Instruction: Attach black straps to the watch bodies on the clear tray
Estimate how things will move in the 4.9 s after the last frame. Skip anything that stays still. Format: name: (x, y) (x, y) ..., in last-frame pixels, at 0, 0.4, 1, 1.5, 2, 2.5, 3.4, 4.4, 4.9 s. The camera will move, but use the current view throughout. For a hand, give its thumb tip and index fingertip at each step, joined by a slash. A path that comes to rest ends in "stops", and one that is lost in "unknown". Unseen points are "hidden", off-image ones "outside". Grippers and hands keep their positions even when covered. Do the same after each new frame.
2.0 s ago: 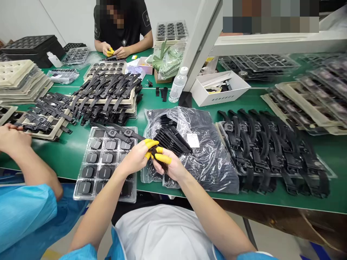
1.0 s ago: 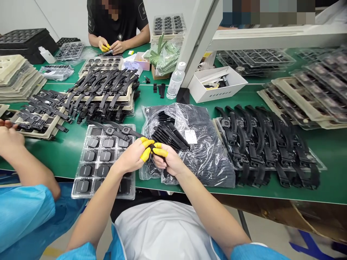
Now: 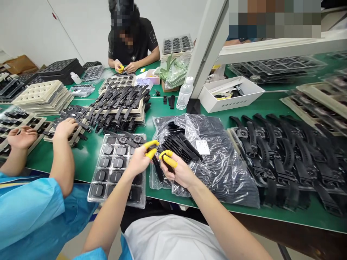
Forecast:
black watch body: (152, 148) (161, 156) (162, 155) (161, 157) (146, 146) (102, 133) hidden (109, 139) (109, 139)
black watch body: (108, 149) (108, 149) (108, 149) (108, 149) (108, 149) (108, 149) (112, 145) (143, 147) (158, 155)
black watch straps: (159, 168) (165, 170) (166, 168) (165, 168) (156, 152) hidden hidden hidden hidden
black watch straps: hidden hidden hidden hidden hidden (195, 151) (196, 158) (168, 162) (170, 170)
left hand: (154, 149)/(156, 141) (156, 159)/(167, 150) (157, 158)/(168, 148) (158, 160)/(166, 152) (142, 153)/(149, 144) (102, 137)/(107, 137) (117, 143)/(118, 143) (145, 148)/(145, 144) (152, 159)/(164, 150)
right hand: (163, 157)/(163, 159) (163, 159)/(163, 162) (165, 157)/(166, 160) (162, 158)/(164, 160) (159, 159)/(159, 161) (188, 154)/(189, 146) (192, 156)/(195, 156) (162, 154)/(164, 157) (159, 160)/(160, 165)

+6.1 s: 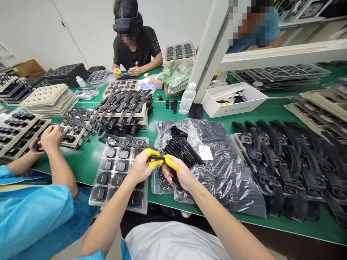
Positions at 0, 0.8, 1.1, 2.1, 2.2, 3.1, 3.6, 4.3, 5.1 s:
black watch body: (155, 158) (119, 144) (159, 158) (163, 160) (163, 160) (142, 157) (131, 152) (137, 152) (138, 153)
black watch straps: (172, 172) (141, 155) (165, 173) (167, 173) (167, 173) (152, 160) (146, 160) (149, 156) (150, 160)
left hand: (161, 162)/(160, 155) (128, 141)/(124, 142) (157, 160)/(162, 150) (160, 165)/(168, 153) (160, 165)/(168, 153) (142, 159)/(146, 155) (126, 154)/(132, 152) (129, 146)/(131, 146) (124, 154)/(123, 154)
right hand: (165, 158)/(164, 163) (160, 164)/(162, 168) (162, 162)/(162, 165) (164, 161)/(167, 164) (164, 161)/(167, 164) (156, 165)/(156, 168) (157, 167)/(156, 172) (157, 162)/(156, 160) (198, 154)/(199, 151)

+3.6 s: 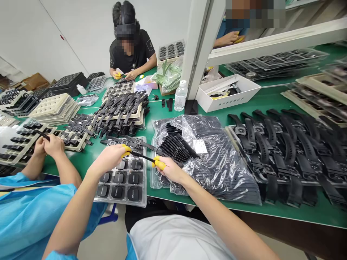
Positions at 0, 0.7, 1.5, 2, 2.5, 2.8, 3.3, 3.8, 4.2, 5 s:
black watch body: (128, 151) (135, 151) (136, 152) (136, 152) hidden hidden hidden hidden hidden hidden
black watch body: hidden hidden (121, 153) (118, 145) (152, 151) (153, 151) (154, 149) (155, 148) (155, 150) (129, 138)
black watch straps: hidden hidden (185, 144) (190, 142) (159, 160) (162, 162) (162, 158) (163, 157) (163, 158) (146, 153)
left hand: (125, 153)/(130, 151) (129, 146)/(130, 146) (125, 154)/(123, 154) (123, 145)/(121, 143) (149, 151)/(155, 142) (147, 153)/(158, 144) (150, 150)/(158, 142) (152, 151)/(158, 144) (152, 154)/(157, 146) (130, 136)/(128, 137)
right hand: (154, 163)/(153, 168) (155, 159)/(153, 157) (192, 149)/(193, 146) (199, 146)/(202, 145) (151, 152)/(153, 154) (153, 154)/(155, 156) (155, 150)/(156, 152) (156, 148)/(160, 146) (156, 148)/(160, 147) (151, 152)/(152, 159)

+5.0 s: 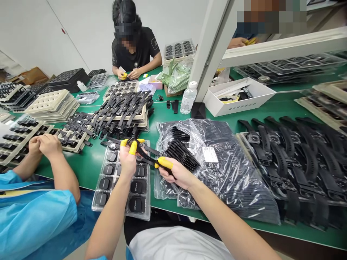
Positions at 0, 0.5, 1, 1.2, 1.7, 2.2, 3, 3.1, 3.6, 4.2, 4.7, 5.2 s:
black watch body: (132, 142) (132, 145) (158, 158) (158, 158) (160, 160) (148, 154) (124, 156) stops
black watch body: hidden hidden hidden hidden hidden hidden hidden hidden hidden (117, 163) (110, 158) (107, 148)
black watch straps: (151, 160) (149, 163) (161, 175) (162, 174) (168, 176) (156, 164) (144, 166) (144, 165) (147, 173) (144, 174) stops
left hand: (134, 141)/(130, 141) (137, 142)/(134, 141) (155, 161)/(166, 153) (156, 160)/(166, 151) (159, 163)/(166, 153) (146, 159)/(154, 149) (119, 152)/(120, 153) (119, 152)/(118, 152) (126, 165)/(129, 158) (124, 161)/(124, 157) (109, 160)/(111, 157) (112, 152)/(111, 147)
right hand: (157, 159)/(157, 167) (159, 157)/(163, 160) (158, 161)/(162, 165) (160, 159)/(163, 162) (160, 159)/(163, 162) (156, 163)/(156, 163) (153, 170)/(152, 172) (153, 170)/(151, 171) (155, 169)/(151, 169) (189, 153)/(187, 147) (182, 144)/(180, 143) (184, 134)/(181, 139)

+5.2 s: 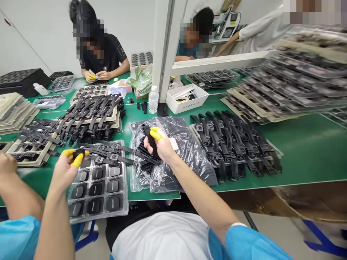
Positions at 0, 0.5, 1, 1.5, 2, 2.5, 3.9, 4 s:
black watch body: (79, 154) (131, 152) (132, 154) (134, 153) (133, 154) (118, 150) (134, 155) (134, 155)
black watch straps: (151, 143) (146, 163) (146, 165) (146, 162) (144, 163) (140, 161) (142, 165) (142, 165)
left hand: (85, 156)/(83, 152) (130, 155)/(134, 147) (128, 157)/(137, 148) (131, 157)/(137, 147) (131, 158)/(136, 150) (122, 149)/(121, 148) (132, 159)/(138, 148) (133, 160)/(139, 149)
right hand: (149, 130)/(148, 134) (136, 152)/(138, 156) (134, 156)/(136, 159) (136, 154)/(139, 157) (134, 155)/(138, 158) (134, 155)/(136, 164) (135, 155)/(139, 157) (135, 155)/(139, 157)

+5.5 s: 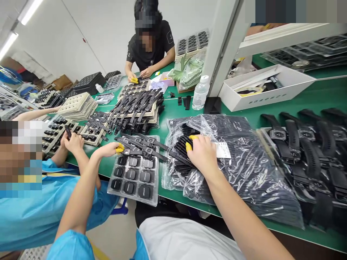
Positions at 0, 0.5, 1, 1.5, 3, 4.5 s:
black watch body: (148, 163) (148, 163) (147, 164) (152, 154) (170, 147) (143, 138)
black watch straps: hidden hidden (193, 144) (195, 140) (179, 155) (163, 150)
right hand: (189, 144)/(188, 139) (189, 146)/(188, 142) (191, 143)/(190, 142) (197, 139)/(194, 140) (173, 148)/(175, 153) (168, 151)/(169, 158)

